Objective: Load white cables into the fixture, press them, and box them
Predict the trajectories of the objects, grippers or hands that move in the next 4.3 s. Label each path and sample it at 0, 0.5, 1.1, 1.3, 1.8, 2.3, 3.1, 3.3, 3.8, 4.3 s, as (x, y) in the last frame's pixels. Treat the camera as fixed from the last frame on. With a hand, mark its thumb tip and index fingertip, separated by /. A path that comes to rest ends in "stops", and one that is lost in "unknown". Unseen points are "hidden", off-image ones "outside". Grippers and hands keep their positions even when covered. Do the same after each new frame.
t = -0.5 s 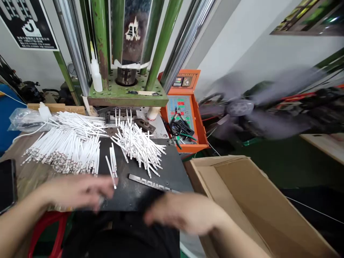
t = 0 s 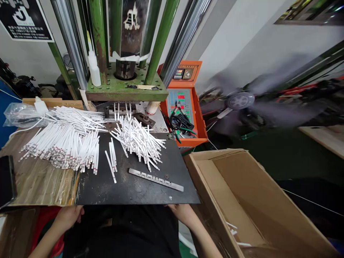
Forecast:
slotted metal fixture bar: (156, 180) (156, 180) (147, 186) (127, 191) (131, 193) (131, 193) (133, 191) (130, 191) (134, 190) (131, 193)
short white cable: (111, 167) (111, 167) (111, 167) (111, 167) (119, 171) (120, 170) (120, 170) (115, 170) (160, 196) (159, 219)
short white cable: (111, 156) (111, 156) (111, 156) (111, 156) (111, 157) (120, 160) (127, 208) (110, 201) (119, 203) (109, 209)
short white cable: (113, 152) (113, 152) (113, 152) (113, 152) (113, 155) (127, 162) (131, 211) (125, 203) (126, 205) (124, 209)
short white cable: (114, 160) (114, 160) (114, 160) (114, 160) (115, 160) (136, 160) (151, 202) (145, 205) (144, 202) (143, 209)
left hand: (84, 204)/(82, 216) (84, 205)/(82, 219) (128, 182)/(131, 183) (109, 186)/(109, 185) (110, 179)/(109, 176) (117, 175)/(123, 173) (122, 194)/(130, 195) (117, 192)/(123, 194) (121, 193)/(128, 191) (117, 194)/(121, 185)

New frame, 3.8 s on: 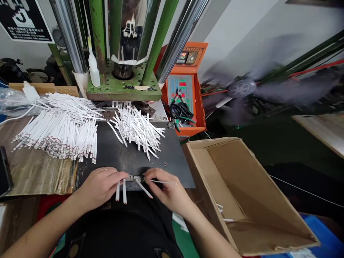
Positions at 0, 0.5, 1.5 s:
slotted metal fixture bar: (133, 178) (130, 180) (119, 182)
short white cable: (159, 182) (157, 203) (148, 201)
short white cable: (118, 190) (109, 196) (107, 198)
short white cable: (125, 191) (123, 196) (121, 198)
short white cable: (144, 188) (142, 195) (140, 196)
left hand: (120, 180)/(127, 178) (116, 182)/(120, 173) (93, 166)/(103, 149)
right hand: (151, 179)/(148, 182) (148, 188)/(139, 188) (120, 167)/(108, 153)

